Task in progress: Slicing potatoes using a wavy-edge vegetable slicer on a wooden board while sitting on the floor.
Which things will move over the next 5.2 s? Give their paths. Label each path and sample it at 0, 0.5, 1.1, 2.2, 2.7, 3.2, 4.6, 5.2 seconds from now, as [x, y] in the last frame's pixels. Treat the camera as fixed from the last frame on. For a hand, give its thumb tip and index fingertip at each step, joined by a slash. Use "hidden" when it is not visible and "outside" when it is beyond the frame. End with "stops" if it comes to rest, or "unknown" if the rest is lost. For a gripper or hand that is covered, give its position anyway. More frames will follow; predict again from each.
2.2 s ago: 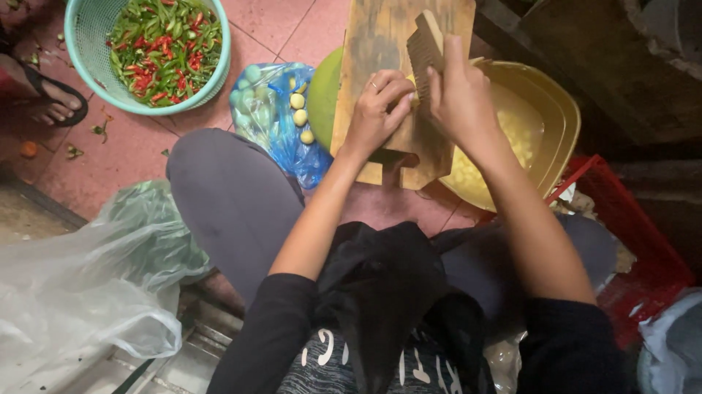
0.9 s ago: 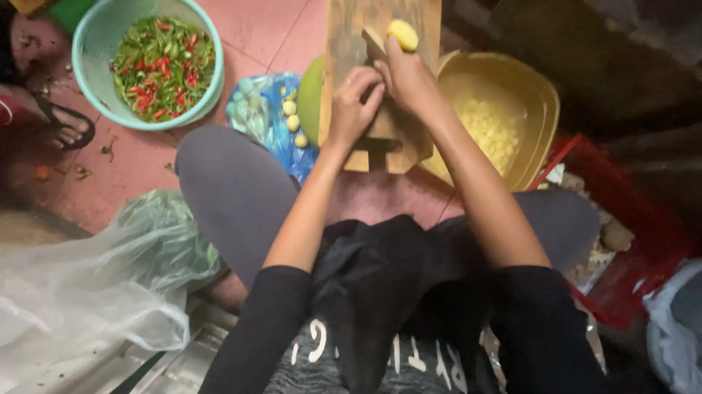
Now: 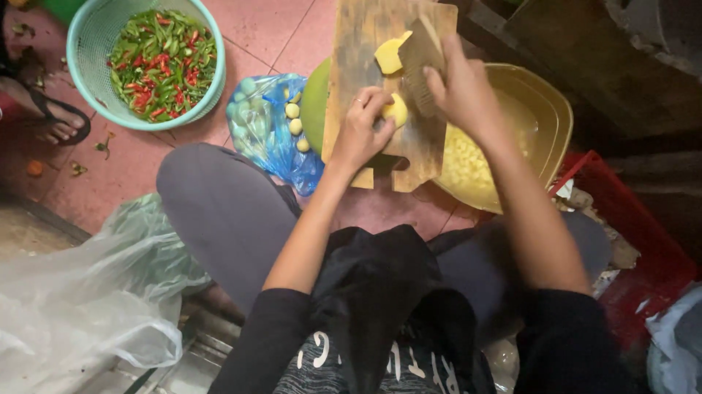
wavy-edge slicer with wooden handle: [422, 60] [395, 66] [455, 57] [409, 73] [409, 80] [417, 100] [407, 57] [385, 55]
thick flat potato slice: [389, 56] [389, 56] [389, 56] [389, 56] [389, 56] [389, 56] [381, 78] [379, 83]
left hand: [389, 117]/[385, 99] [390, 109]/[392, 98] [400, 112]/[385, 87] [397, 110]/[398, 91] [390, 112]/[391, 98] [397, 110]/[395, 88] [387, 83]/[378, 71] [383, 86]/[380, 75]
right hand: [424, 68]/[437, 42] [403, 81]/[414, 62] [456, 58]/[466, 44] [416, 96]/[428, 79] [413, 98]/[427, 76] [419, 96]/[430, 83] [411, 64]/[422, 30] [397, 80]/[402, 58]

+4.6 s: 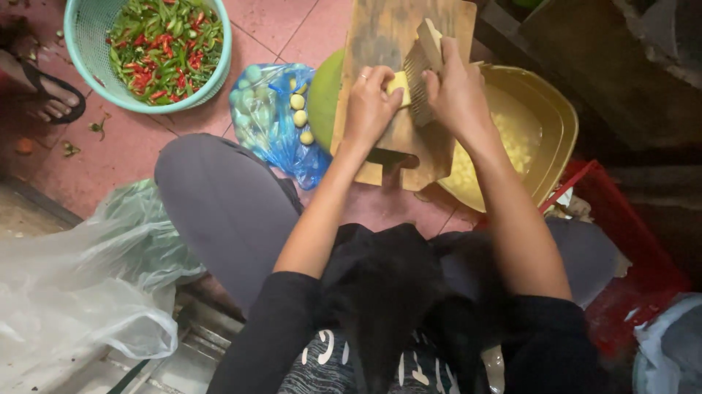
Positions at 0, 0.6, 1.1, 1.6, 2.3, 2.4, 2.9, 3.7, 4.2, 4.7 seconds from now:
wavy-edge slicer with wooden handle: [424, 66] [401, 62] [411, 48] [399, 38] [526, 77] [534, 83] [525, 90] [435, 71] [431, 62] [412, 63]
thick flat potato slice: [398, 88] [397, 90] [395, 91] [401, 89] [408, 86] [413, 85] [421, 102] [414, 104] [411, 103] [406, 107]
left hand: [400, 90]/[392, 77] [396, 92]/[393, 81] [394, 90]/[393, 87] [385, 89]/[392, 83] [419, 104]/[403, 58] [419, 104]/[408, 61] [419, 112]/[425, 81] [409, 123]/[409, 93] [409, 118]/[410, 95] [404, 119]/[406, 96]
right hand: [428, 73]/[442, 40] [411, 87]/[418, 66] [416, 63]/[430, 40] [403, 57]/[413, 36] [532, 75]/[549, 61] [539, 83]/[555, 70] [533, 88]/[552, 77] [444, 91]/[453, 73] [437, 71]/[452, 50] [422, 79]/[429, 64]

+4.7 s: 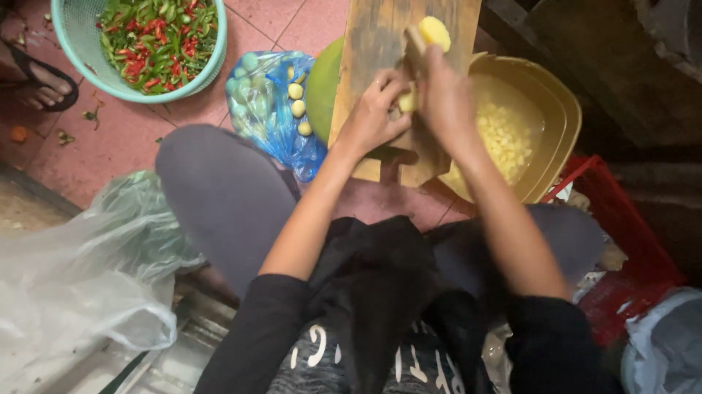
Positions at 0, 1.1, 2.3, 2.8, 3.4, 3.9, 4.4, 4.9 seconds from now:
wavy-edge slicer with wooden handle: [415, 55] [446, 65] [563, 78] [449, 31] [445, 31] [448, 40] [434, 36] [505, 37]
rounded potato end slice: [434, 34] [434, 34] [424, 78] [426, 86] [425, 78] [420, 85] [417, 73] [428, 78]
thick flat potato slice: [407, 101] [417, 90] hidden hidden hidden hidden hidden hidden
left hand: [404, 113]/[407, 89] [411, 109]/[411, 70] [416, 84]/[408, 71] [419, 86]/[419, 75] [422, 83]/[422, 78] [416, 86]/[415, 82] [417, 85]/[418, 78] [426, 90]/[421, 62]
right hand: [424, 72]/[432, 57] [456, 58]/[472, 42] [574, 78]/[589, 70] [455, 39]/[476, 21] [444, 50]/[464, 33] [447, 50]/[466, 37] [434, 51]/[451, 37] [510, 31]/[534, 13]

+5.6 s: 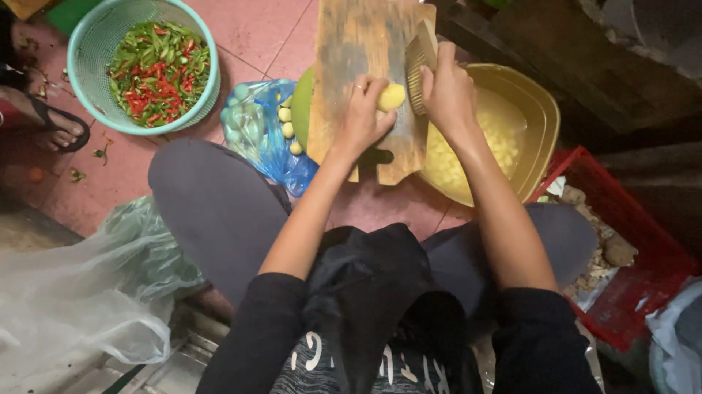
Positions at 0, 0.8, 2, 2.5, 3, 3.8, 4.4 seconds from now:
wavy-edge slicer with wooden handle: [422, 63] [403, 54] [618, 71] hidden hidden [427, 48] [402, 48]
small peeled potato: [295, 148] [295, 148] [295, 148] [308, 140] [266, 91] [409, 70] hidden
left hand: [391, 113]/[384, 81] [382, 108]/[382, 90] [482, 48]/[481, 34] [311, 136]/[308, 133] [270, 100]/[265, 97] [402, 83]/[400, 78] [398, 86]/[396, 82]
right hand: [425, 66]/[443, 53] [404, 68]/[417, 55] [631, 75]/[676, 48] unknown

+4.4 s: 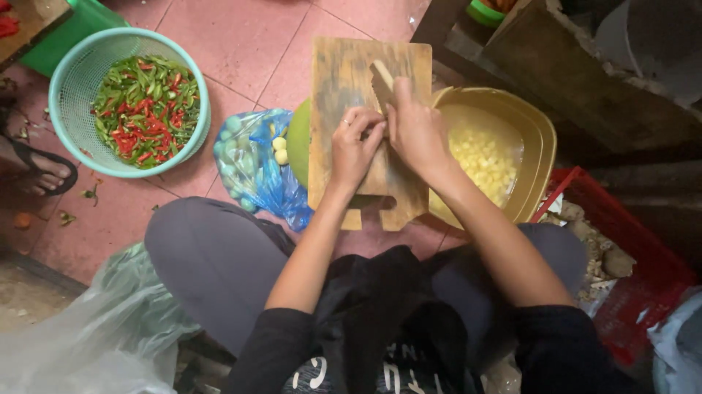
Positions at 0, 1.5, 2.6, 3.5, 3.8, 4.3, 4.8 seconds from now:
wavy-edge slicer with wooden handle: [383, 88] [366, 96] [362, 95] [553, 127] [469, 103] [406, 93] [379, 93]
small peeled potato: hidden hidden [369, 136] [394, 107] [385, 108] [386, 126] hidden
left hand: [381, 123]/[379, 119] [368, 138]/[368, 131] [372, 141]/[369, 123] [446, 124]/[450, 100] [381, 129]/[383, 105] [390, 135]/[380, 120] [383, 132]/[382, 125]
right hand: [390, 104]/[400, 89] [373, 113]/[382, 98] [373, 112]/[380, 98] [550, 133]/[571, 121] [474, 109]/[489, 93] [412, 100]/[423, 82] [387, 108]/[396, 94]

